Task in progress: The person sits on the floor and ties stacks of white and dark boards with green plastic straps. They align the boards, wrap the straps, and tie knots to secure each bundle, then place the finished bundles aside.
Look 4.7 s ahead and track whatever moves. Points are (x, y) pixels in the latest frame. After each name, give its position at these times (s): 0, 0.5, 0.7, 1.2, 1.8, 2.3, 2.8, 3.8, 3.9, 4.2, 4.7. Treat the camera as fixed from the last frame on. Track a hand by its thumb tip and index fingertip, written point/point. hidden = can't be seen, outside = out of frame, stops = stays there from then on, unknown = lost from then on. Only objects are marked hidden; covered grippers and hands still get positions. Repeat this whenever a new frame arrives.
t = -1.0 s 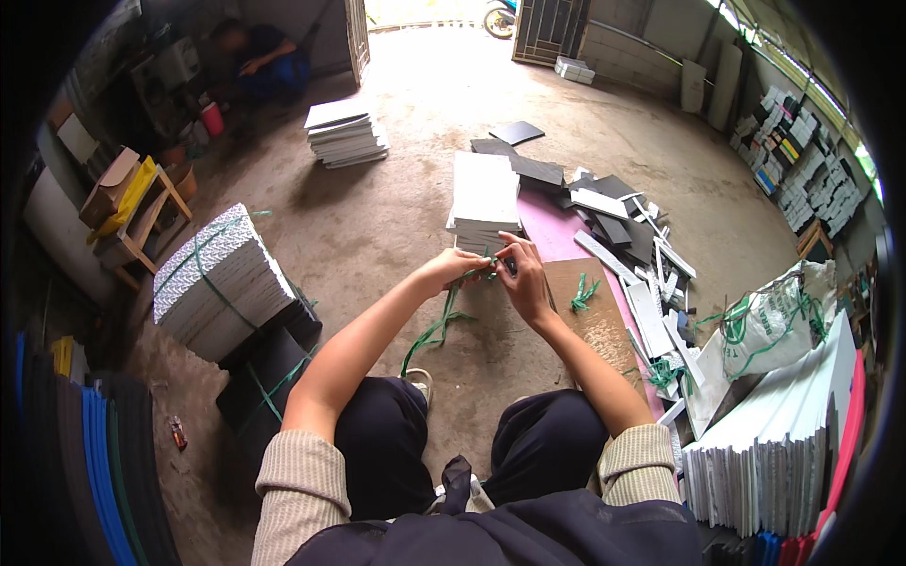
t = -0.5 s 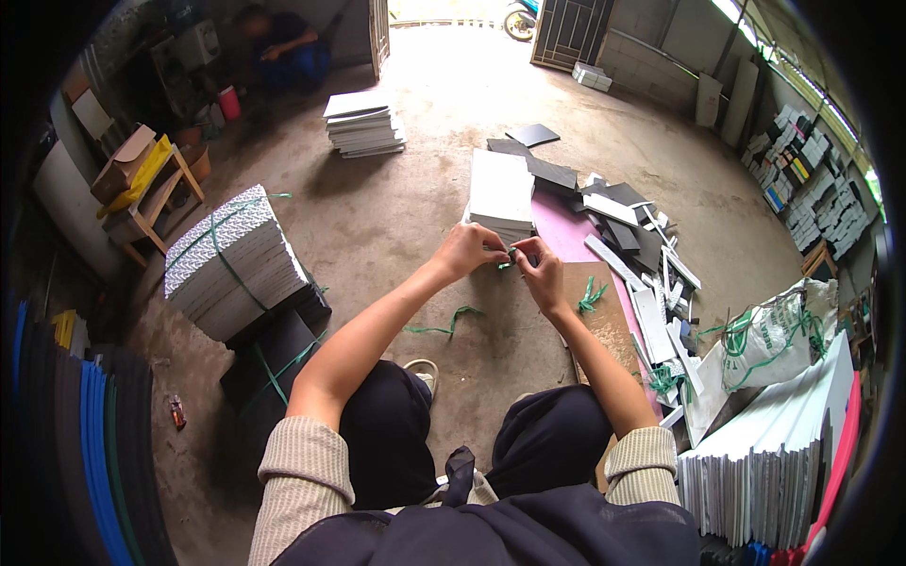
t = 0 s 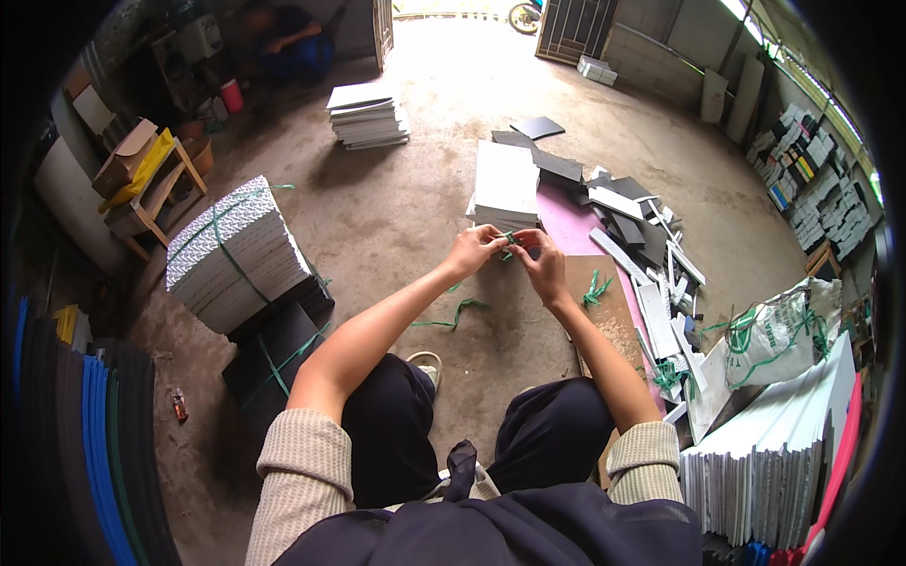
green plastic strap: (508, 241) (506, 264) (506, 285) (513, 255) (521, 260) (517, 258) (526, 248) (513, 273) (511, 271) (515, 262) (497, 290)
left hand: (508, 241)/(505, 242) (501, 268)/(495, 264) (503, 281)/(494, 283) (512, 251)/(492, 263) (520, 255)/(504, 258) (523, 251)/(512, 250) (519, 247)/(501, 252) (507, 275)/(501, 279) (505, 275)/(501, 278) (512, 266)/(504, 263) (494, 287)/(494, 284)
right hand: (517, 245)/(520, 241) (508, 273)/(513, 256) (496, 289)/(498, 268) (516, 262)/(515, 264) (524, 267)/(529, 266) (522, 260)/(524, 259) (535, 252)/(538, 251) (518, 274)/(522, 264) (519, 273)/(524, 258) (525, 262)/(522, 251) (507, 285)/(505, 283)

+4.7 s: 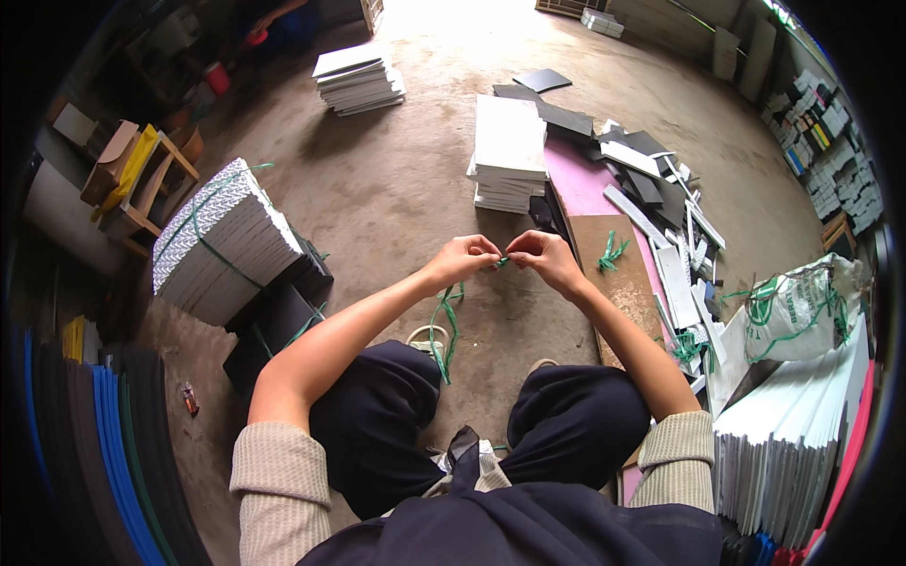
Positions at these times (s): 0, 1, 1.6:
green plastic strap: (503, 260) (502, 236) (501, 218)
left hand: (499, 258)/(498, 254) (493, 235)/(491, 240) (497, 215)/(486, 223)
right hand: (513, 255)/(511, 252) (508, 236)/(511, 230) (501, 228)/(509, 229)

